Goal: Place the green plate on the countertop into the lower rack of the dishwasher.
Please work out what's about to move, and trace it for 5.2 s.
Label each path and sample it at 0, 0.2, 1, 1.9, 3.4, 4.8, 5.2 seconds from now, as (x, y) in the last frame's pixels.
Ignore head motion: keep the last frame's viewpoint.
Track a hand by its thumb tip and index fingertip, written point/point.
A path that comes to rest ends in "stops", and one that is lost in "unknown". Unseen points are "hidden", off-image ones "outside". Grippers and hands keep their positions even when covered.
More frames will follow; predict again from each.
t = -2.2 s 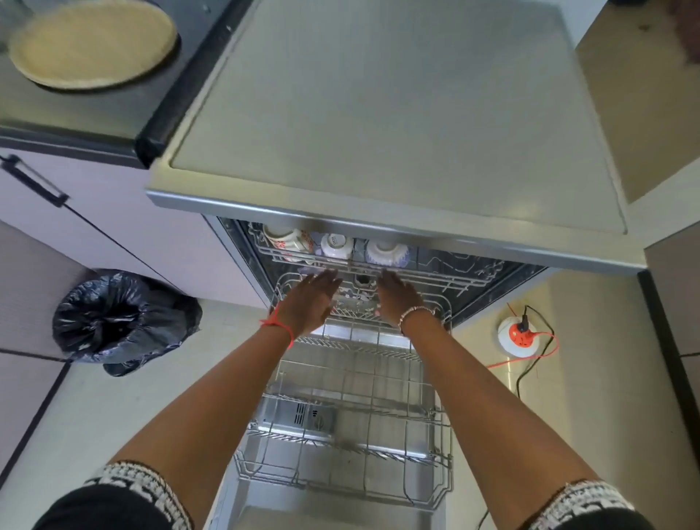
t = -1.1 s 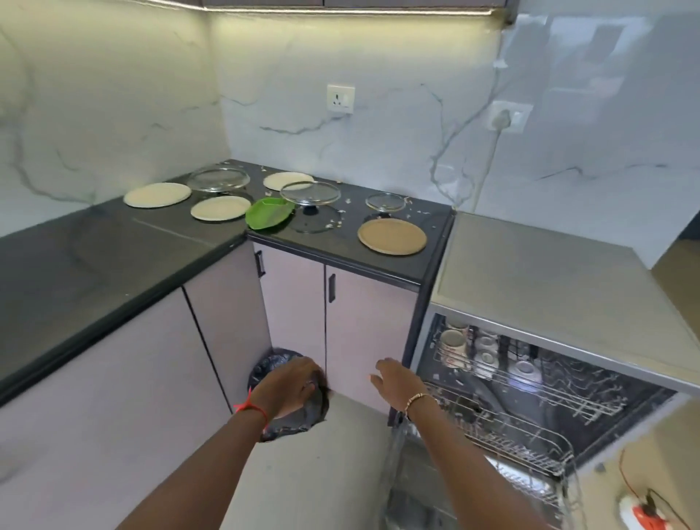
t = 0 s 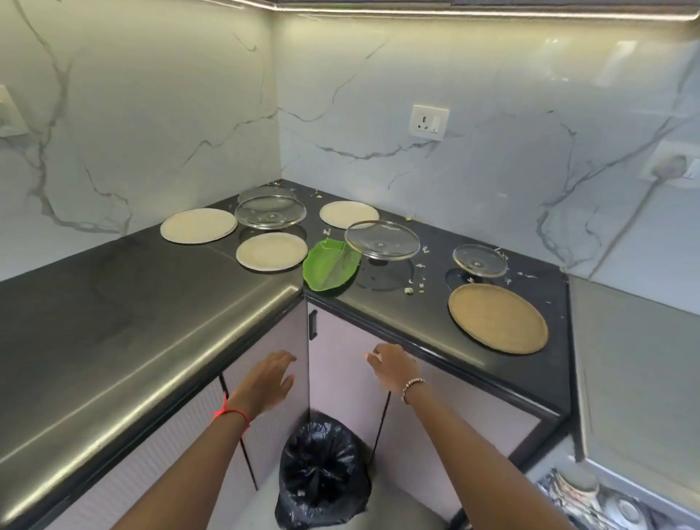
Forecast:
green leaf-shaped plate: (331, 266) (331, 266) (330, 265) (347, 307) outside outside outside
left hand: (294, 370)/(295, 350) (285, 338)/(287, 321) (277, 288)/(281, 283) (293, 338)/(287, 314) outside outside outside
right hand: (370, 353)/(377, 361) (357, 320)/(364, 334) (341, 279)/(345, 278) (374, 318)/(371, 311) outside outside outside

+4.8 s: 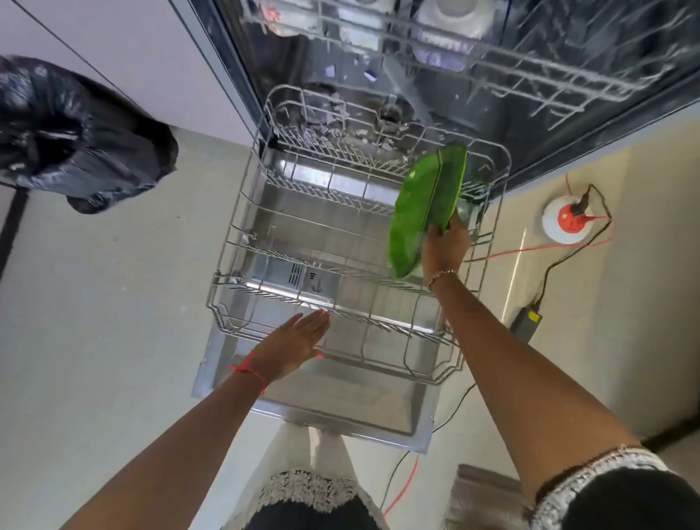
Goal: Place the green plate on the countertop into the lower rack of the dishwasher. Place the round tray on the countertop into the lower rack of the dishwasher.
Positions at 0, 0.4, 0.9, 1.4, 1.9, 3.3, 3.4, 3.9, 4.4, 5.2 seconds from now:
green leaf-shaped plate: (427, 208) (409, 179) (389, 180) stops
left hand: (312, 367)/(322, 331) (307, 367)/(322, 358) (303, 367)/(320, 360) (318, 358)/(317, 350) (255, 344)/(259, 293) unknown
right hand: (440, 227)/(439, 215) (417, 194)/(421, 179) (387, 185)/(407, 169) (381, 205)/(408, 194) (285, 274)/(313, 245) unknown

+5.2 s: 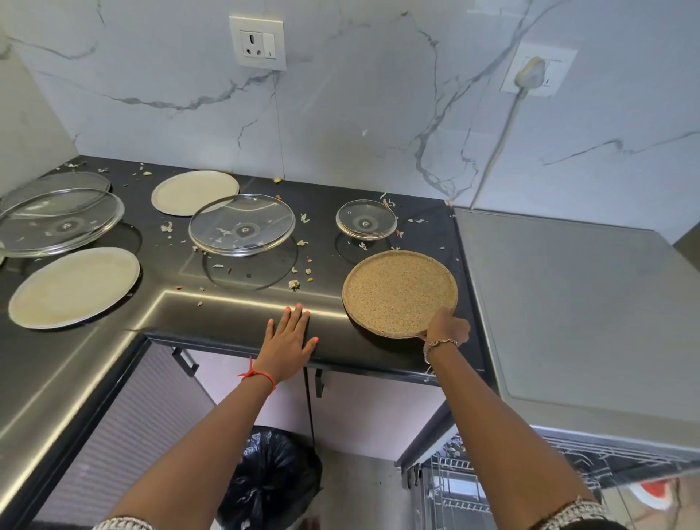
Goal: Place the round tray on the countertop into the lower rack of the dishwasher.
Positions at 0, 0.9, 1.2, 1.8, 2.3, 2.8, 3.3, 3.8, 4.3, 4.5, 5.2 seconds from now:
round tan tray: (400, 293) (418, 405) outside outside outside outside outside (634, 517) (609, 505) (607, 500) (613, 510)
left hand: (316, 334)/(305, 306) (302, 523)/(286, 468) outside outside outside outside outside outside outside outside outside
right hand: (443, 315)/(441, 320) (444, 440)/(457, 432) outside outside outside outside outside (658, 525)/(658, 525) (631, 502)/(626, 497) (632, 499)/(629, 497) outside

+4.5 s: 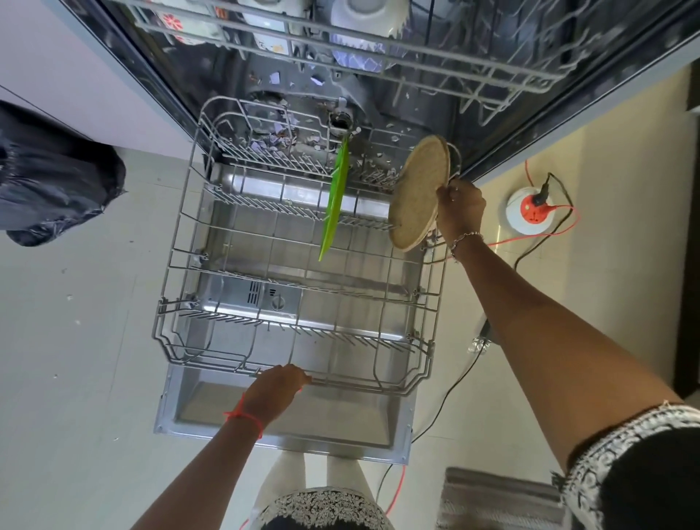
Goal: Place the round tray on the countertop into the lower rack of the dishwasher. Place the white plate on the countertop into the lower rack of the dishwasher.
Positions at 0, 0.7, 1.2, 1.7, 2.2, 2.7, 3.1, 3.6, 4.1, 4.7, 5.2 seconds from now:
left hand: (292, 410)/(303, 406) (216, 427)/(236, 377) outside unknown
right hand: (442, 185)/(446, 186) (332, 334)/(341, 335) outside unknown

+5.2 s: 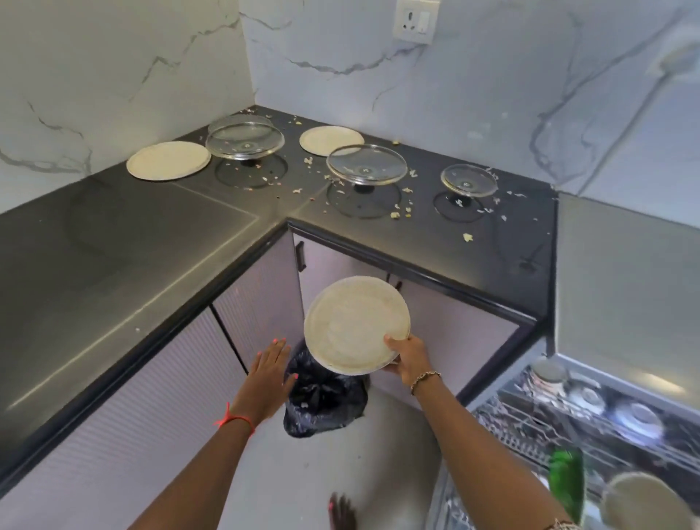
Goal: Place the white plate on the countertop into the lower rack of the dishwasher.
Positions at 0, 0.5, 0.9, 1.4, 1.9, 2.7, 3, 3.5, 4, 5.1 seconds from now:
white round plate: (357, 325) (409, 524) outside outside outside outside outside (626, 514) (625, 510) (623, 523)
left hand: (295, 369)/(286, 339) outside/(328, 515) outside outside outside outside outside outside outside outside
right hand: (383, 340)/(385, 336) outside outside outside outside outside outside (646, 513)/(645, 508) (643, 525)/(644, 528) outside

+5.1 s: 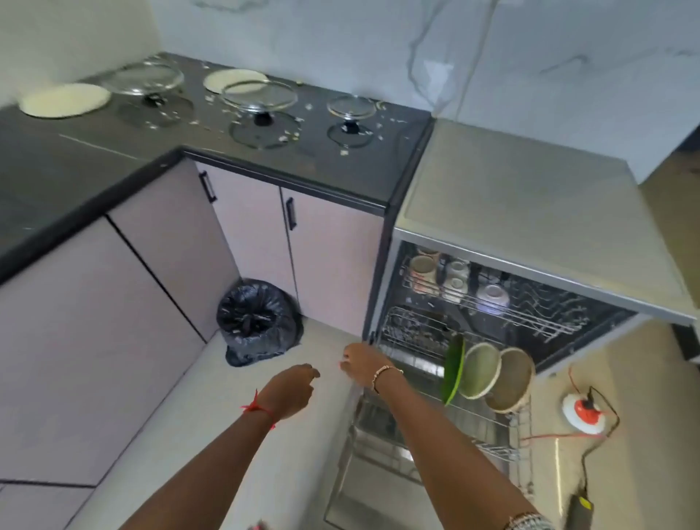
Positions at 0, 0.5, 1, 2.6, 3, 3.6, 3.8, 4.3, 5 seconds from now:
white round plate: (235, 81) (235, 81) (235, 81) (235, 81) (230, 78) (223, 73) (231, 69) (228, 89) (239, 151)
left hand: (312, 379)/(321, 364) (164, 316)/(177, 306) (136, 231)/(142, 224) (151, 104)/(148, 101) (152, 105)/(149, 101) (152, 106)/(149, 103) (152, 107)/(149, 106) (160, 131)/(152, 125) (165, 183)/(158, 168)
right hand: (342, 361)/(349, 359) (199, 310)/(213, 318) (179, 204)/(184, 216) (206, 82)/(207, 89) unknown

